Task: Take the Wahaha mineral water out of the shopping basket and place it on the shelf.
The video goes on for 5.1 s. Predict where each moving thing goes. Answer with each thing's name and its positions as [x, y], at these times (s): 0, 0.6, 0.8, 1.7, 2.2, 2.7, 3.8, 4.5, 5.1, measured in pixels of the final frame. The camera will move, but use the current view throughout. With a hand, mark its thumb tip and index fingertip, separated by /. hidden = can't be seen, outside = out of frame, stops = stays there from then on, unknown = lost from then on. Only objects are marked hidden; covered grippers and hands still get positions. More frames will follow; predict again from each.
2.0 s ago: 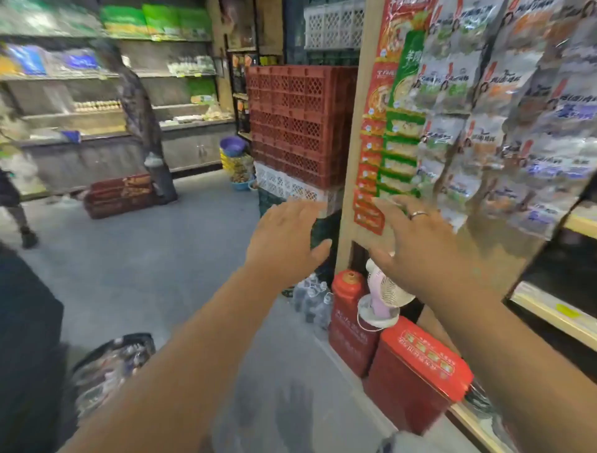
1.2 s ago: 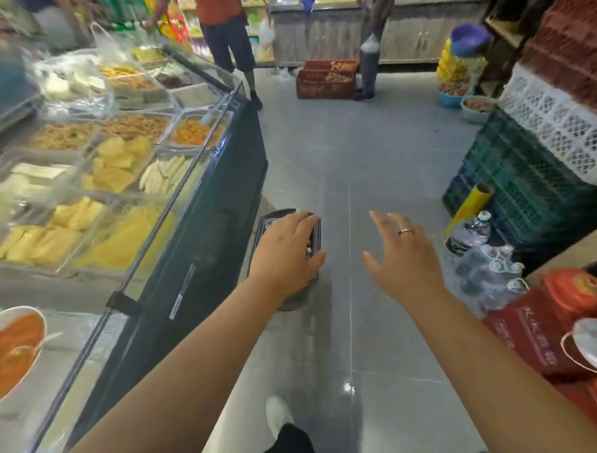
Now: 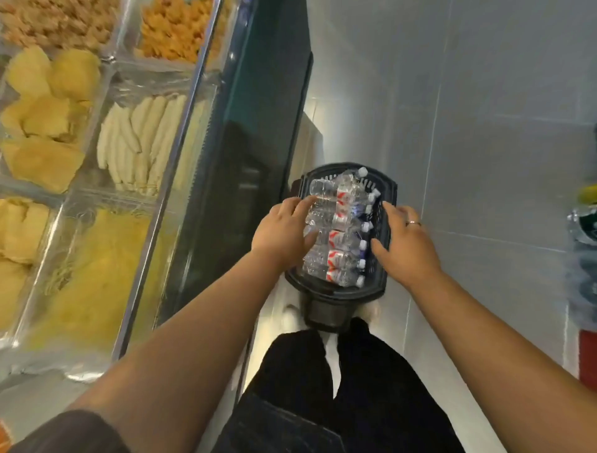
black plastic shopping basket: [341, 234] [341, 234] [345, 226] [348, 232] [364, 238] [458, 254] outside outside outside
left hand: [318, 225]/[310, 187] [311, 222]/[309, 202] [310, 222]/[304, 203] [310, 227]/[307, 205] [321, 225]/[321, 199] [408, 208]/[426, 166] outside outside outside
right hand: [373, 238]/[388, 199] [376, 236]/[388, 218] [375, 235]/[382, 221] [381, 236]/[385, 225] [402, 242]/[404, 233] [524, 285]/[542, 276] outside outside outside

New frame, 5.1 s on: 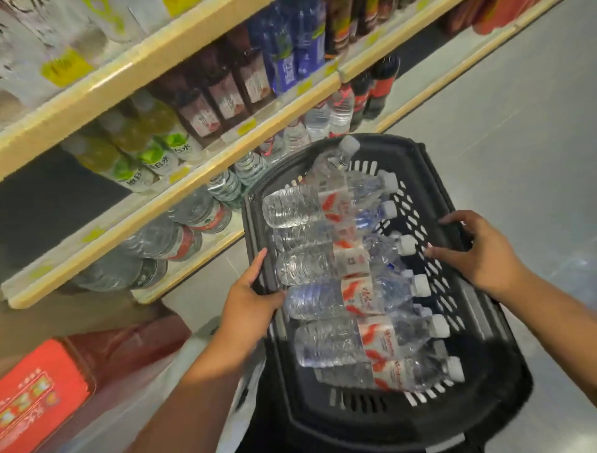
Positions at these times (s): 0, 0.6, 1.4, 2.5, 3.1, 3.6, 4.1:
black plastic shopping basket: [378, 294] [335, 233] [329, 226] [341, 232] stops
red-label Wahaha water bottle: [328, 198] [328, 198] [328, 198] [301, 175] [288, 159] [200, 61] hidden
red-label Wahaha water bottle: [343, 259] [343, 259] [343, 259] [330, 248] [334, 247] [332, 237] [290, 233]
left hand: [285, 291]/[266, 244] [285, 245]/[270, 221] [295, 221]/[283, 198] [301, 213]/[297, 190] [294, 209]/[293, 190] [268, 182]/[267, 167] [183, 256]/[164, 217]
right hand: [419, 249]/[433, 222] [355, 211]/[361, 196] [343, 209]/[354, 201] [308, 214]/[342, 216] [319, 208]/[328, 200] [285, 173]/[289, 175] [189, 216]/[188, 212]

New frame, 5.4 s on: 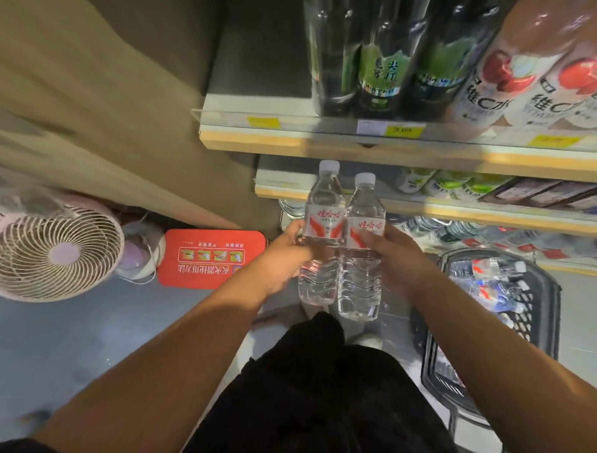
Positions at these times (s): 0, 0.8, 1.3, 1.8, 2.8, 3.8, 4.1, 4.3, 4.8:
red-label Wahaha water bottle: [323, 234] [318, 198] hidden hidden [278, 128] [282, 114] [281, 97] [282, 92] [277, 86]
red-label Wahaha water bottle: [362, 248] [342, 209] hidden hidden [306, 88] [301, 79] [302, 77] [302, 77] [303, 68]
left hand: [332, 257]/[324, 227] [322, 215]/[319, 192] unknown
right hand: [358, 231]/[354, 225] [342, 206]/[337, 192] unknown

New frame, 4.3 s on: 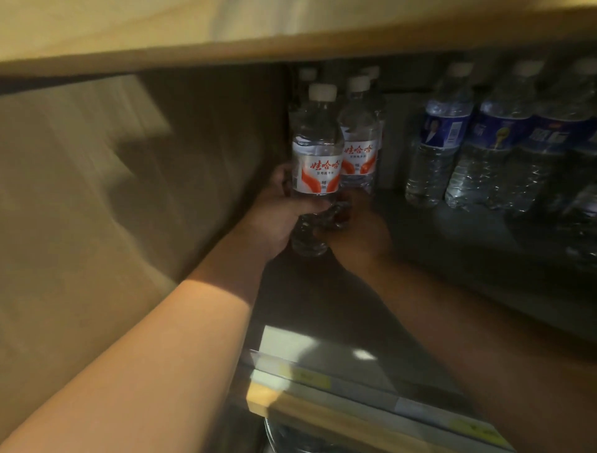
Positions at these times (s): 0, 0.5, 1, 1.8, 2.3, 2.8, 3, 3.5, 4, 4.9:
red-label Wahaha water bottle: [316, 171] [309, 166] [312, 157] hidden hidden hidden hidden hidden hidden hidden
left hand: [331, 210]/[308, 166] [315, 204]/[303, 173] [319, 186]/[310, 164] [320, 217]/[303, 208] outside/[592, 304] unknown
right hand: [314, 221]/[325, 190] [336, 210]/[343, 202] [343, 207]/[353, 194] [380, 238]/[382, 226] outside unknown

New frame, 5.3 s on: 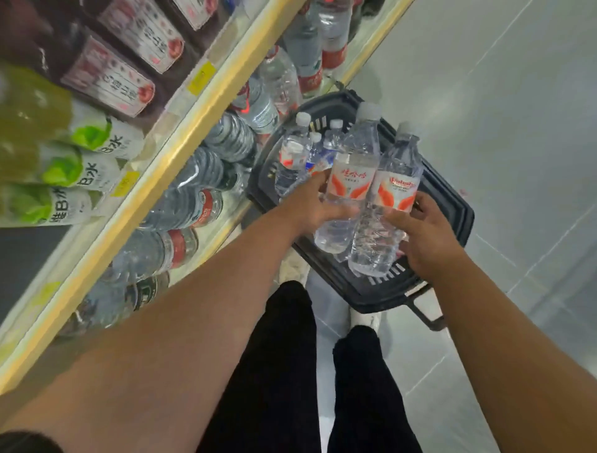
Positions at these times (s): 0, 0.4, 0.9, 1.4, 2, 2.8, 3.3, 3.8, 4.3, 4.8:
red-label Wahaha water bottle: [348, 180] [279, 253] [96, 444] [28, 448] outside outside outside outside outside outside
red-label Wahaha water bottle: [388, 201] [331, 249] [151, 411] [56, 431] outside outside outside outside outside outside
left hand: [357, 212]/[346, 183] [301, 270]/[294, 257] [133, 445]/[126, 429] [56, 449]/[56, 431] [3, 429]/[1, 412] outside outside outside outside outside
right hand: [380, 211]/[392, 191] [319, 268]/[326, 232] [144, 430]/[154, 373] outside/[67, 395] outside outside outside outside outside outside

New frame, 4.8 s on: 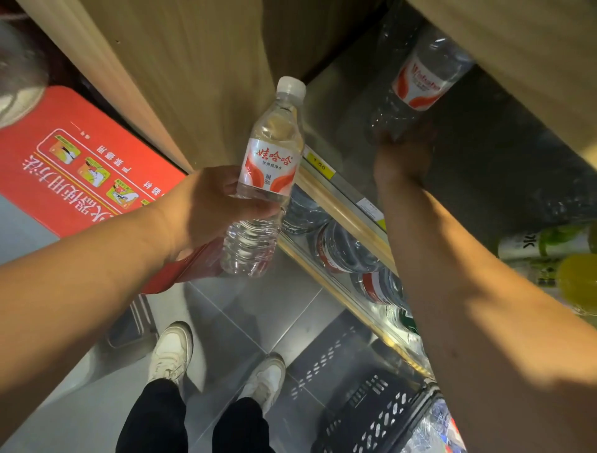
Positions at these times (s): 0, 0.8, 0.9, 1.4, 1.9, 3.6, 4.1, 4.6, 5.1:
red-label Wahaha water bottle: [265, 177] [340, 108] [341, 92] [341, 69] [348, 71] [372, 50] hidden hidden hidden
red-label Wahaha water bottle: [422, 82] [424, 69] [424, 69] [424, 69] [424, 69] [424, 69] hidden hidden hidden
left hand: [281, 211]/[282, 191] [345, 160]/[340, 121] [342, 151]/[336, 106] [335, 126]/[328, 74] [344, 114]/[342, 74] [333, 114]/[334, 69] [294, 253]/[328, 177] outside outside
right hand: [384, 128]/[424, 116] [323, 99]/[369, 59] [323, 92]/[371, 51] [322, 69]/[381, 24] [353, 130]/[382, 101] [360, 161]/[405, 131] [348, 316]/[417, 281] outside outside

